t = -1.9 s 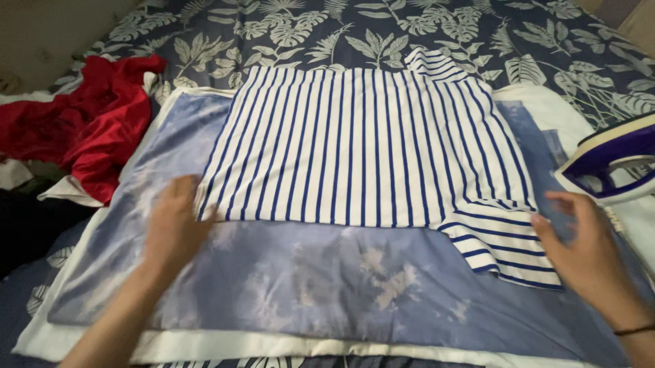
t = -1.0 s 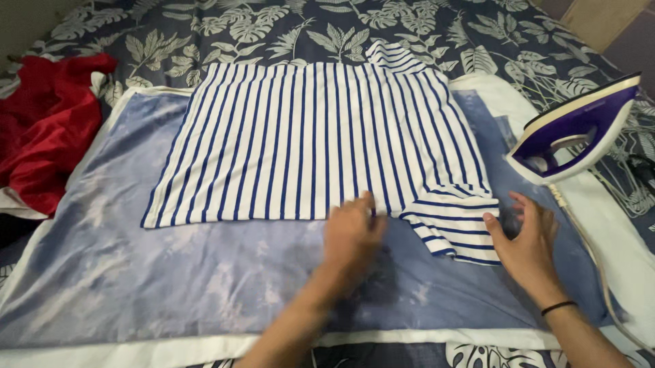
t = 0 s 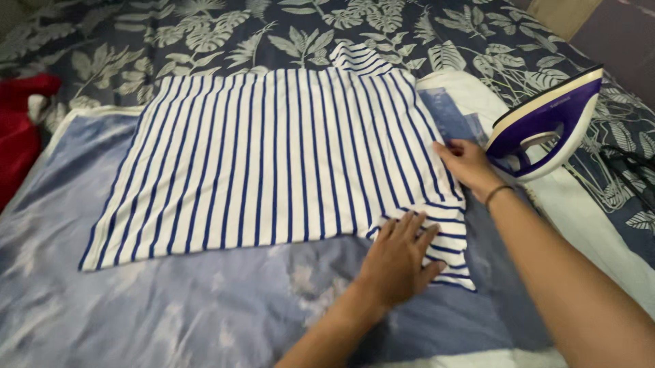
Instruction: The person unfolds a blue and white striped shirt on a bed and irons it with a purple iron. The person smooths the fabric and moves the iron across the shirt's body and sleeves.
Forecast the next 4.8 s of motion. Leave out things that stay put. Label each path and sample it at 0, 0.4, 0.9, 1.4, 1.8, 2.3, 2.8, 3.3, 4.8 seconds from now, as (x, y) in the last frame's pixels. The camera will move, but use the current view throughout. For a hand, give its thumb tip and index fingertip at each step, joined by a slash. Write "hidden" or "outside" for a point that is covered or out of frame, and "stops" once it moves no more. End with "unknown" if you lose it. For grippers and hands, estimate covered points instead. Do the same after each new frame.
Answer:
purple and white iron: (545, 127) (545, 127) (545, 127) (545, 127) (545, 127) (545, 127) (545, 127) (545, 127) (428, 199)
blue and white striped shirt: (287, 159) (291, 154) (291, 152) (295, 151) (299, 151) (295, 153) (310, 158) (306, 167) (292, 160)
left hand: (443, 262)/(435, 223) (441, 258)/(434, 219) (441, 256)/(435, 217) (440, 253)/(435, 215) (458, 280)/(450, 230) (458, 281)/(467, 257) (412, 279)/(425, 254) (430, 276)/(419, 264) (367, 195)/(362, 173)
right hand: (436, 146)/(440, 147) (446, 121)/(445, 120) (427, 128)/(441, 115) (433, 124)/(443, 121) (385, 137)/(394, 110) (434, 165)/(454, 139) (449, 225)/(465, 188) (449, 284)/(475, 227) (407, 169)/(420, 165)

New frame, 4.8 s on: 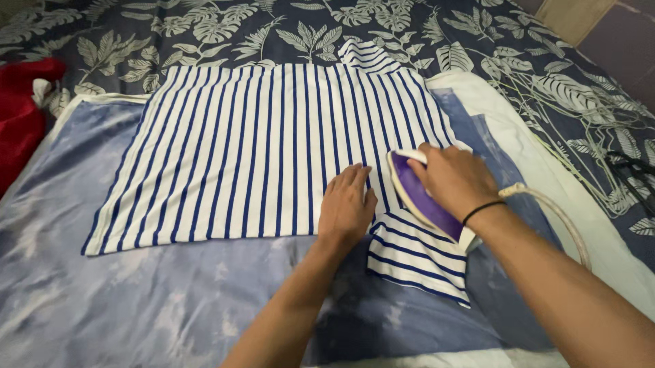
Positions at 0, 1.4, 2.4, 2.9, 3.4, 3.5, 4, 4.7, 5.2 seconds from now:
purple and white iron: (432, 194) (433, 179) (455, 233) (436, 222) (440, 185) (445, 180) (447, 192) (391, 184) (403, 185)
blue and white striped shirt: (292, 153) (292, 153) (292, 153) (302, 150) (294, 144) (294, 144) (294, 144) (295, 141) (299, 142)
left hand: (371, 189)/(367, 168) (374, 202)/(373, 173) (378, 214)/(380, 189) (376, 202)/(375, 194) (374, 201)/(374, 172) (373, 201)/(372, 171) (364, 219)/(367, 195) (354, 216)/(349, 211) (348, 212)/(341, 210)
right hand: (412, 164)/(425, 160) (418, 147)/(433, 148) (424, 204)/(431, 201) (419, 188)/(436, 185) (429, 154)/(444, 154) (432, 147)/(447, 150) (421, 155)/(435, 169) (361, 163)/(372, 157) (371, 166)/(381, 162)

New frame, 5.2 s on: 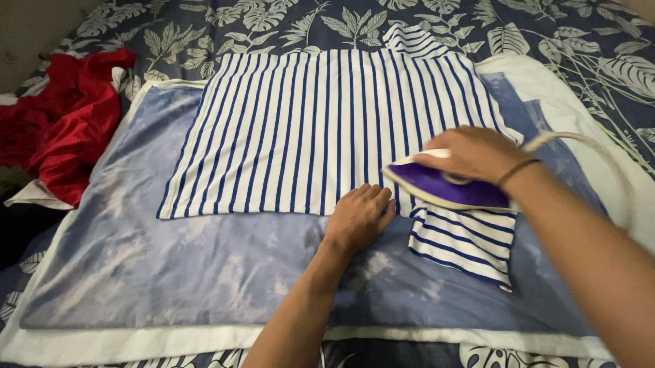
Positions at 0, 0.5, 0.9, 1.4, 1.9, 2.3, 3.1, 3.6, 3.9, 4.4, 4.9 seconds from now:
purple and white iron: (450, 182) (481, 186) (449, 182) (400, 174) (345, 172) (304, 175) (333, 183) (369, 178) (355, 179) (309, 181) (271, 189)
blue and white striped shirt: (346, 134) (342, 133) (340, 129) (340, 129) (334, 127) (327, 129) (315, 131) (314, 128) (311, 128) stops
left hand: (392, 204)/(385, 202) (391, 203)/(383, 205) (380, 188)/(371, 191) (277, 174)/(269, 151) (196, 181)/(181, 155) (194, 183)/(179, 157) (167, 205)/(152, 183) (152, 208)/(139, 189) (159, 203)/(140, 196) (149, 201)/(141, 199) (141, 199)/(140, 200)
right hand: (418, 161)/(428, 158) (448, 163)/(465, 157) (417, 160)/(435, 154) (368, 152)/(384, 154) (313, 160)/(335, 159) (273, 165)/(294, 155) (301, 175)/(321, 166) (338, 171)/(358, 164) (323, 172)/(342, 164) (279, 174)/(299, 163) (238, 183)/(255, 170)

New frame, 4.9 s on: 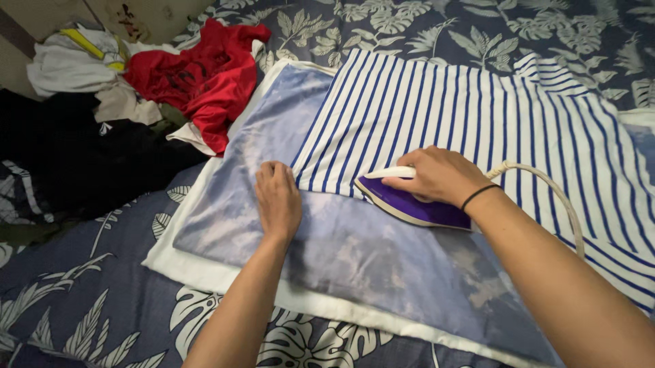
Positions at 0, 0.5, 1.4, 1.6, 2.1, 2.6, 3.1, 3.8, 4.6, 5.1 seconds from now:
purple and white iron: (416, 197) (466, 205) (416, 197) (400, 192) (385, 192) (413, 192) (397, 162) (373, 186) (424, 196) (403, 193)
blue and white striped shirt: (471, 148) (471, 148) (462, 144) (459, 142) (462, 146) (455, 148) (455, 139) (454, 143) stops
left hand: (290, 168)/(287, 169) (299, 181)/(288, 170) (283, 176)/(281, 166) (293, 170)/(286, 149) (308, 171)/(298, 144) (302, 146)/(310, 142) (295, 131)/(306, 127) (320, 158)/(325, 140) (306, 181)/(291, 153) (298, 179)/(278, 153)
right hand: (388, 182)/(399, 174) (437, 186)/(453, 192) (388, 179)/(402, 177) (373, 177)/(386, 176) (355, 167)/(375, 166) (390, 161)/(409, 170) (374, 132)/(392, 137) (342, 167)/(354, 165) (396, 178)/(413, 178) (375, 178)/(391, 174)

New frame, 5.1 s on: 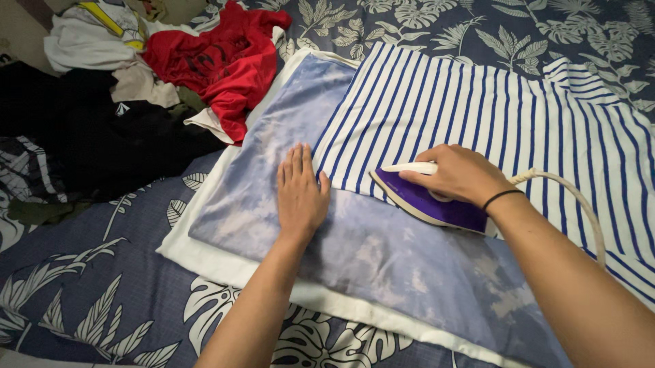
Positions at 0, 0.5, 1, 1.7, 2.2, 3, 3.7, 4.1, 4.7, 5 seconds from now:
purple and white iron: (432, 195) (394, 185) (363, 175) (424, 193) (475, 208) (442, 197) (445, 205) (446, 197) (460, 197) (457, 217)
left hand: (322, 173)/(303, 144) (310, 172)/(304, 143) (308, 170)/(304, 143) (322, 175)/(320, 136) (331, 173)/(323, 139) (387, 186)/(387, 160) (382, 185)/(384, 148) (384, 188)/(384, 151) (383, 189)/(385, 159) (378, 184)/(386, 159)
right hand: (404, 178)/(419, 174) (367, 167)/(382, 162) (331, 154)/(353, 150) (392, 174)/(412, 166) (448, 188)/(463, 195) (420, 171)/(442, 168) (422, 184)/(434, 181) (426, 170)/(445, 168) (436, 169)/(451, 175) (430, 200)/(445, 197)

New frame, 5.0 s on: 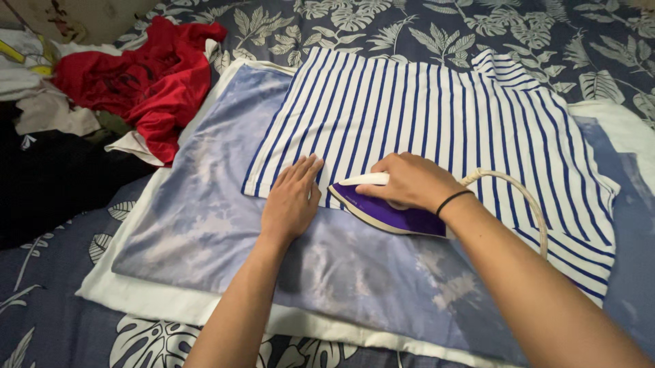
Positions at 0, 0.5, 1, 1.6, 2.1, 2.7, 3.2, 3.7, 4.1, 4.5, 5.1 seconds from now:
purple and white iron: (390, 203) (437, 196) (478, 206) (429, 200) (479, 211) (512, 223) (453, 200) (456, 197) (458, 212) (464, 178) (483, 181)
left hand: (315, 184)/(319, 159) (315, 185)/(319, 160) (323, 184)/(323, 161) (365, 172)/(372, 152) (378, 183)/(378, 159) (383, 187)/(382, 160) (382, 187)/(381, 151) (382, 187)/(382, 155) (394, 198)/(395, 166) (405, 214)/(413, 181) (440, 234)/(443, 227)
right hand: (361, 192)/(378, 186) (409, 180)/(428, 179) (450, 190)/(465, 191) (397, 181)/(414, 175) (450, 193)/(462, 188) (483, 204)/(497, 204) (427, 179)/(444, 174) (430, 172)/(445, 172) (433, 186)/(449, 184) (445, 150)/(465, 153) (461, 159)/(481, 154)

